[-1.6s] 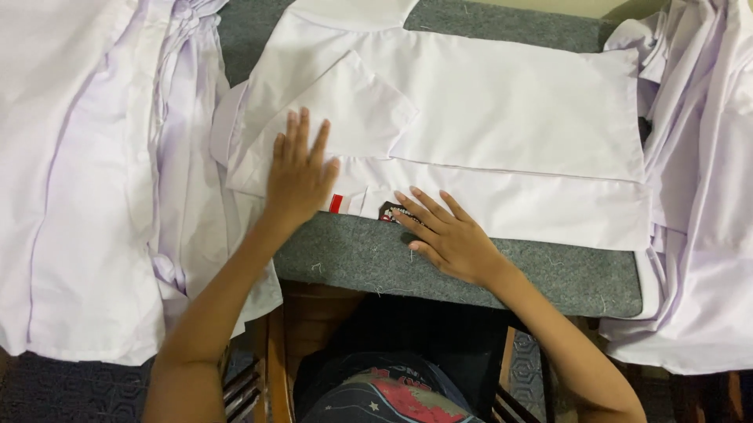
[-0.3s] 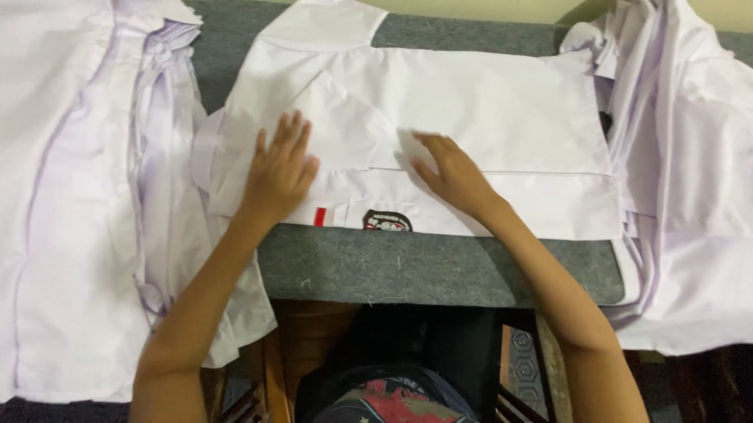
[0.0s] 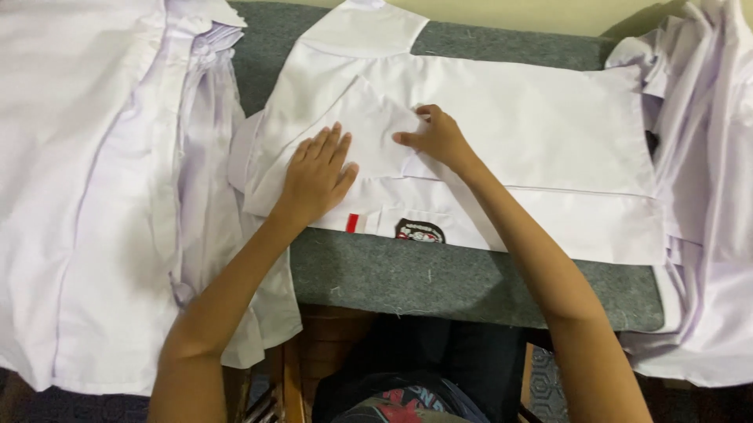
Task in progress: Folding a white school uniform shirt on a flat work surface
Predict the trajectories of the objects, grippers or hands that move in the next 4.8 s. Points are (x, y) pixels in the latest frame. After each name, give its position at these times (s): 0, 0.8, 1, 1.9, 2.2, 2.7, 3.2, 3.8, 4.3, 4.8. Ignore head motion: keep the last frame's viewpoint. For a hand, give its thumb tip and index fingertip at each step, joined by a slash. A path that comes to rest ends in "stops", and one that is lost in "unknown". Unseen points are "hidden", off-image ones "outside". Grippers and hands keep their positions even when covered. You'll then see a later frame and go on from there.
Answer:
left hand: (356, 168)/(351, 137) (312, 138)/(312, 109) (309, 139)/(311, 120) (306, 149)/(312, 141) (317, 120)/(316, 117) (325, 139)/(319, 134) (366, 157)/(370, 125) (368, 161)/(372, 128) (376, 160)/(369, 164) (369, 179)/(376, 153)
right hand: (394, 137)/(420, 112) (371, 204)/(357, 193) (374, 201)/(361, 192) (362, 237)/(352, 213) (384, 189)/(376, 178) (389, 188)/(397, 177) (361, 223)/(358, 188) (521, 223)/(516, 188) (381, 175)/(386, 165) (416, 214)/(411, 183)

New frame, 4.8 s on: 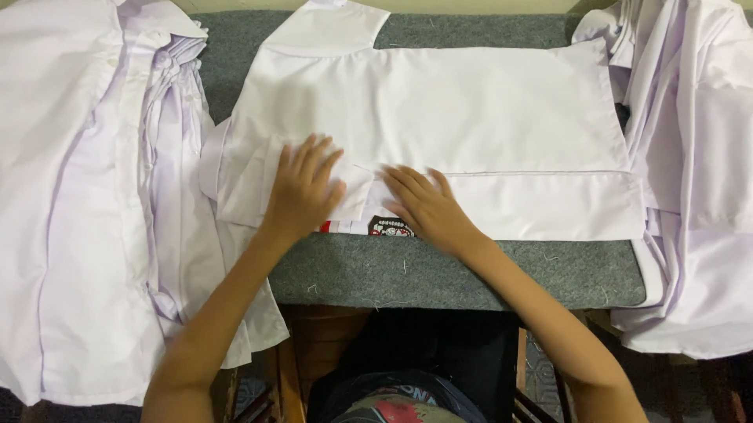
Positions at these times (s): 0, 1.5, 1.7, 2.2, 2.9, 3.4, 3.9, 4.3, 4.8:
white school uniform shirt with badge: (421, 141) (416, 144) (418, 144) (420, 144) (419, 151) (419, 153) (427, 150) (429, 168) (424, 199)
left hand: (337, 178)/(341, 152) (319, 167)/(332, 146) (317, 147)/(310, 146) (302, 136)/(289, 138) (274, 175)/(280, 156) (228, 219)/(208, 219) (228, 206)/(213, 208) (206, 228)/(186, 224) (210, 269)/(198, 265)
right hand: (384, 209)/(379, 179) (461, 228)/(446, 210) (353, 178)/(354, 161) (384, 184)/(382, 176) (445, 264)/(433, 236) (632, 253)/(600, 223) (627, 256)/(609, 224) (649, 262)/(638, 245) (633, 313)/(619, 288)

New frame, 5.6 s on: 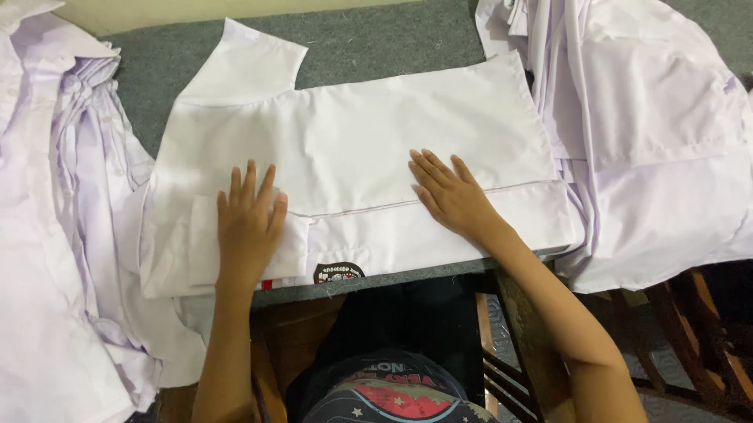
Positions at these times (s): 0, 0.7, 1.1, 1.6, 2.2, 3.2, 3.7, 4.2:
white school uniform shirt with badge: (353, 179) (352, 181) (352, 184) (355, 184) (360, 185) (355, 201) stops
left hand: (282, 196)/(274, 169) (314, 190)/(292, 156) (368, 118)/(364, 86) (307, 88)/(309, 62) (196, 85)/(191, 86) (180, 169)/(184, 171) (180, 182)/(183, 186) (261, 152)/(263, 151)
right hand: (415, 188)/(408, 165) (476, 147)/(477, 119) (434, 98)/(435, 73) (489, 77)/(493, 51) (497, 70)/(493, 64) (525, 140)/(516, 135) (533, 161)/(515, 151) (475, 166)/(459, 150)

